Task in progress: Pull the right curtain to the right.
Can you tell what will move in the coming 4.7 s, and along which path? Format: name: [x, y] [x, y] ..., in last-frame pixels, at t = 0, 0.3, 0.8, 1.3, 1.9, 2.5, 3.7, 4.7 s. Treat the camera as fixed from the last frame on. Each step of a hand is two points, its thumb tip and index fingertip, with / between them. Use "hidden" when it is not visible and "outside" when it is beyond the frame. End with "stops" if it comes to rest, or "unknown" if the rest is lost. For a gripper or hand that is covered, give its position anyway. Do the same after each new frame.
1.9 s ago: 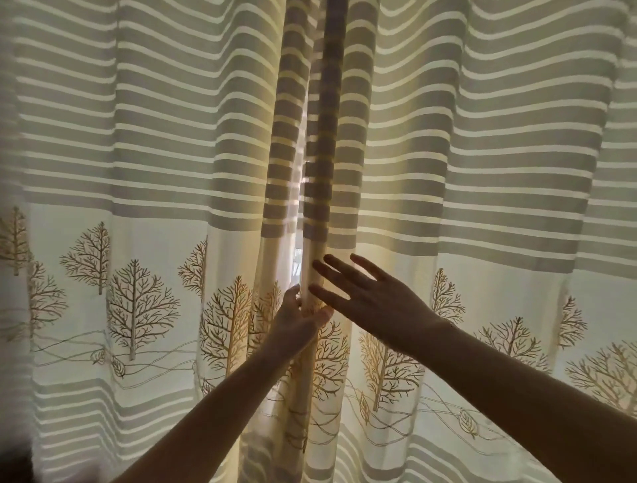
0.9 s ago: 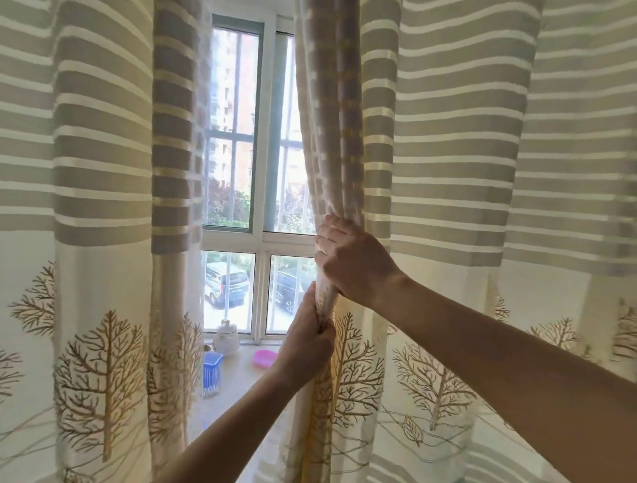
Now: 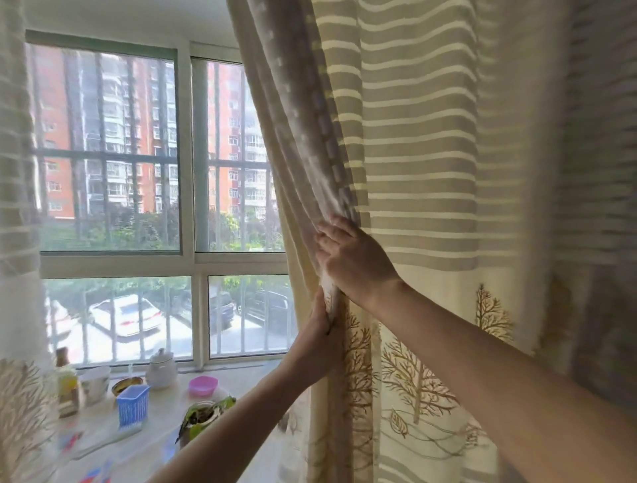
striped curtain with tree pattern: [428, 229] [440, 236] [488, 232] [535, 221] [602, 209] outside outside [570, 249]
left hand: [336, 317]/[333, 276] [367, 311]/[366, 268] [420, 306]/[427, 265] [480, 306]/[480, 267] [544, 299]/[554, 273] [583, 294]/[588, 270] [568, 308]/[562, 289] [372, 274]/[372, 250]
right hand: [333, 260]/[321, 240] [365, 254]/[356, 241] [420, 244]/[411, 237] [477, 249]/[469, 243] [546, 245]/[533, 240] [595, 245]/[584, 240] [579, 270]/[569, 261] [398, 272]/[396, 243]

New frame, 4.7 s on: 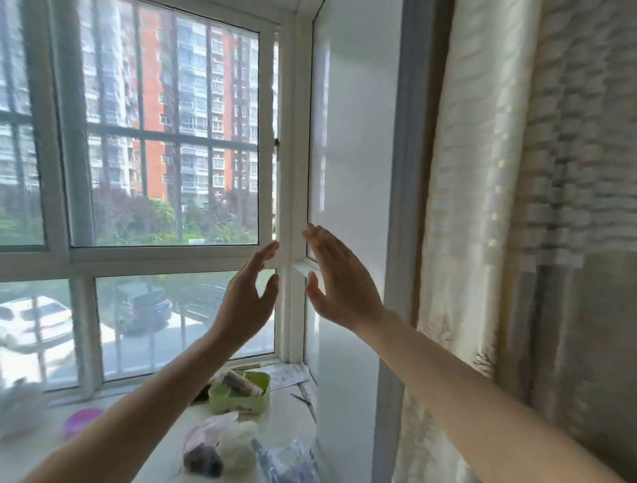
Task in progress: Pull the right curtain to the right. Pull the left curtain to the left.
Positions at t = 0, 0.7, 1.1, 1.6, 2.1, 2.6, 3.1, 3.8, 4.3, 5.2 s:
left hand: [276, 275]/[276, 242] outside outside unknown
right hand: [310, 272]/[307, 232] outside outside outside unknown

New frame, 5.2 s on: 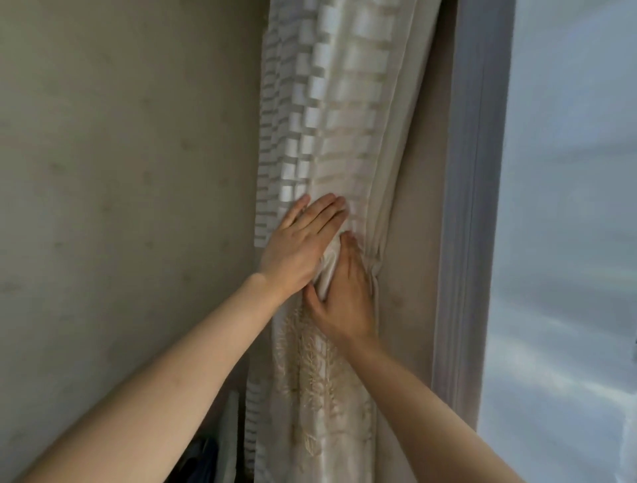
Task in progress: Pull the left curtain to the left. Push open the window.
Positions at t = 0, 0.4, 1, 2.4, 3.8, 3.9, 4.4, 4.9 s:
striped curtain with tree pattern: [320, 209] [305, 211] [277, 223] [285, 239] [328, 287] hidden hidden hidden
left hand: [316, 235]/[342, 208] [305, 227]/[324, 204] [283, 234]/[298, 215] [312, 287]/[345, 262] unknown
right hand: [307, 276]/[346, 235] [296, 259]/[329, 228] [280, 256]/[305, 231] [304, 327]/[346, 278] unknown

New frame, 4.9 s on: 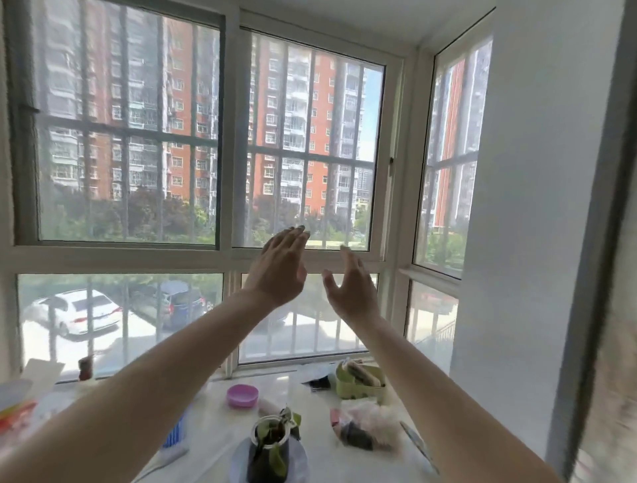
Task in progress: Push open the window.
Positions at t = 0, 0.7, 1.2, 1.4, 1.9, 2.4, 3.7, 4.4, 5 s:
left hand: [299, 260]/[307, 228] [327, 237]/[333, 216] [357, 231]/[372, 218] [363, 233]/[379, 221] [370, 238]/[379, 227] [376, 228]/[386, 222] [360, 229]/[368, 230] [341, 230]/[350, 229] [322, 228]/[332, 228]
right hand: [326, 271]/[345, 246] [340, 250]/[347, 234] [372, 243]/[378, 234] [376, 242]/[382, 235] [377, 237]/[385, 233] [370, 242]/[382, 237] [355, 240]/[366, 237] [337, 240]/[346, 238] [317, 239]/[327, 238]

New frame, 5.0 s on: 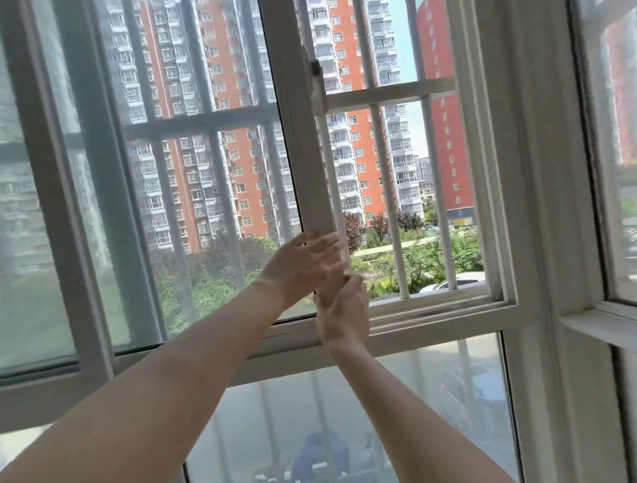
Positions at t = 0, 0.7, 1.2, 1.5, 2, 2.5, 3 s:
left hand: [321, 263]/[345, 257] [274, 269]/[298, 265] [239, 282]/[266, 275] [215, 282]/[242, 277] [173, 293]/[202, 283] [144, 303]/[171, 289] [130, 308]/[157, 292]
right hand: [317, 291]/[342, 283] [273, 298]/[298, 290] [241, 305]/[270, 293] [219, 309]/[248, 299] [179, 318]/[212, 302] [149, 324]/[182, 309] [136, 330]/[173, 310]

